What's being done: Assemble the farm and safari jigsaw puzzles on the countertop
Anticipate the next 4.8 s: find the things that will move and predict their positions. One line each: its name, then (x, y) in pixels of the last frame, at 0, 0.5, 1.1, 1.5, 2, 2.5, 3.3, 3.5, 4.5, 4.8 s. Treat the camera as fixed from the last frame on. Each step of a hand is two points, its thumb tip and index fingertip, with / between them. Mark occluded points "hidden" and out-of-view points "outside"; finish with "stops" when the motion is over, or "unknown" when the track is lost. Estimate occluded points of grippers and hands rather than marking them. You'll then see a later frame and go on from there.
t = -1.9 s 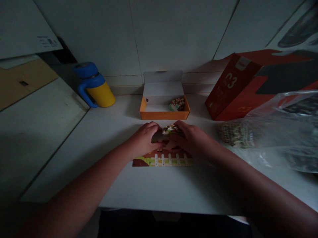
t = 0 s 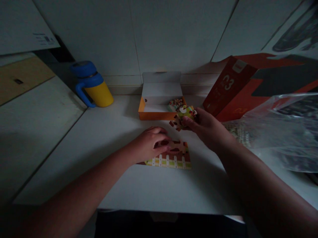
stack of farm puzzle pieces: (184, 116) (171, 127) (169, 130) (173, 128) (181, 118) (168, 131) (164, 138) (164, 140) (174, 127) (177, 124)
farm jigsaw section with cow and fence: (166, 156) (162, 154) (162, 154) (162, 155) (171, 147) (163, 147) (161, 150) (161, 150) (161, 150) (170, 145)
left hand: (169, 148)/(172, 141) (156, 129)/(159, 129) (157, 130)/(162, 129) (152, 159)/(157, 136) (162, 161)/(165, 132) (149, 148)/(146, 133) (148, 132)/(152, 126) (150, 128)/(154, 118) (161, 135)/(159, 131) (165, 154)/(160, 136)
right hand: (182, 118)/(183, 118) (171, 132)/(171, 130) (170, 136)/(170, 131) (173, 133)/(172, 129) (176, 123)/(179, 119) (167, 137)/(168, 133) (166, 146)/(165, 139) (166, 148)/(164, 139) (172, 134)/(176, 131) (174, 130)/(180, 130)

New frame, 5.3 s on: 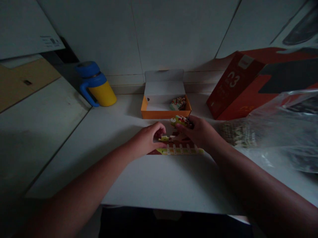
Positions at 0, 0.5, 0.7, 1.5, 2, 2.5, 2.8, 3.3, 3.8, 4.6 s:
stack of farm puzzle pieces: (181, 122) (174, 127) (170, 132) (185, 117) (177, 125) (175, 127) (172, 129) (170, 127) (174, 126) (176, 123)
farm jigsaw section with cow and fence: (176, 145) (169, 147) (169, 147) (178, 144) (170, 144) (171, 145) (174, 145) (174, 145) (174, 145) (182, 144)
left hand: (164, 145)/(163, 136) (157, 132)/(160, 131) (157, 134)/(165, 130) (169, 163)/(167, 142) (149, 147)/(150, 136) (151, 146)/(149, 138) (151, 128)/(156, 127) (160, 128)/(162, 123) (158, 126)/(162, 122) (164, 145)/(161, 139)
right hand: (176, 125)/(184, 128) (172, 133)/(176, 128) (171, 138)/(173, 129) (180, 121)/(187, 121) (172, 130)/(179, 129) (171, 132)/(178, 131) (170, 136)/(175, 132) (168, 134)/(174, 129) (170, 132)/(178, 132) (174, 128)/(179, 133)

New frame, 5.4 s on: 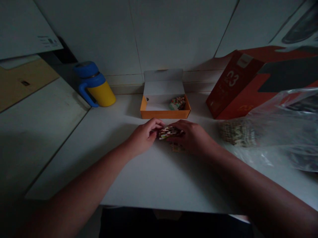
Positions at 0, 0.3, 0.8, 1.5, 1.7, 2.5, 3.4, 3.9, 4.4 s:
stack of farm puzzle pieces: (169, 133) (190, 117) (178, 128) (173, 129) (173, 129) (172, 124) (178, 117) stops
farm jigsaw section with cow and fence: (179, 147) (179, 147) (172, 151) (170, 153) (170, 153) (170, 156) (175, 155) (174, 162) (169, 159)
left hand: (155, 134)/(164, 126) (157, 130)/(161, 126) (167, 161)/(165, 138) (164, 159)/(164, 139) (165, 158)/(166, 137) (160, 130)/(164, 126) (176, 162)/(172, 141) (176, 159)/(176, 154) (163, 132)/(163, 130)
right hand: (169, 138)/(167, 130) (184, 122)/(188, 121) (175, 132)/(178, 131) (173, 129)/(168, 132) (173, 129)/(168, 132) (173, 127)/(172, 123) (177, 119)/(177, 119) (177, 119)/(178, 120) (178, 119)/(180, 119)

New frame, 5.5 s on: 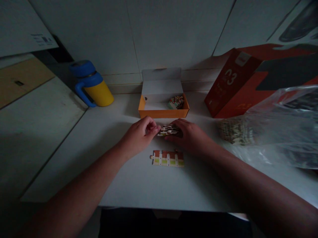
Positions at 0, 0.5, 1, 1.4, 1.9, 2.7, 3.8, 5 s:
stack of farm puzzle pieces: (168, 130) (174, 126) (170, 140) (168, 127) (180, 117) (166, 132) stops
farm jigsaw section with cow and fence: (168, 158) (168, 158) (175, 156) (175, 156) (175, 156) hidden hidden hidden
left hand: (159, 129)/(157, 129) (159, 166)/(161, 153) (159, 147)/(161, 141) (153, 132)/(161, 123) (163, 135)/(161, 131) (154, 133)/(158, 129) (167, 139)/(168, 121) (167, 139)/(167, 124)
right hand: (167, 137)/(170, 130) (175, 129)/(169, 131) (172, 143)/(169, 145) (167, 137)/(168, 120) (173, 124)/(179, 117) (166, 142)/(168, 129) (168, 142)/(168, 129) (167, 139)/(166, 130)

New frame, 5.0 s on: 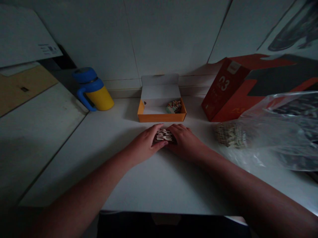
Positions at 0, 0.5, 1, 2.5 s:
stack of farm puzzle pieces: (164, 136) (151, 115) (165, 107) (167, 107)
left hand: (165, 142)/(165, 128) (152, 120)/(150, 111) (160, 108)/(165, 104) (153, 127)/(149, 131)
right hand: (165, 143)/(164, 134) (166, 136)/(171, 125) (172, 126)/(173, 123) (168, 132)/(171, 137)

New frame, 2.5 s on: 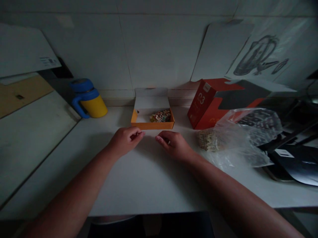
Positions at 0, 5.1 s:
left hand: (144, 134)/(140, 138) (147, 144)/(140, 149)
right hand: (157, 138)/(160, 143) (192, 123)/(187, 122)

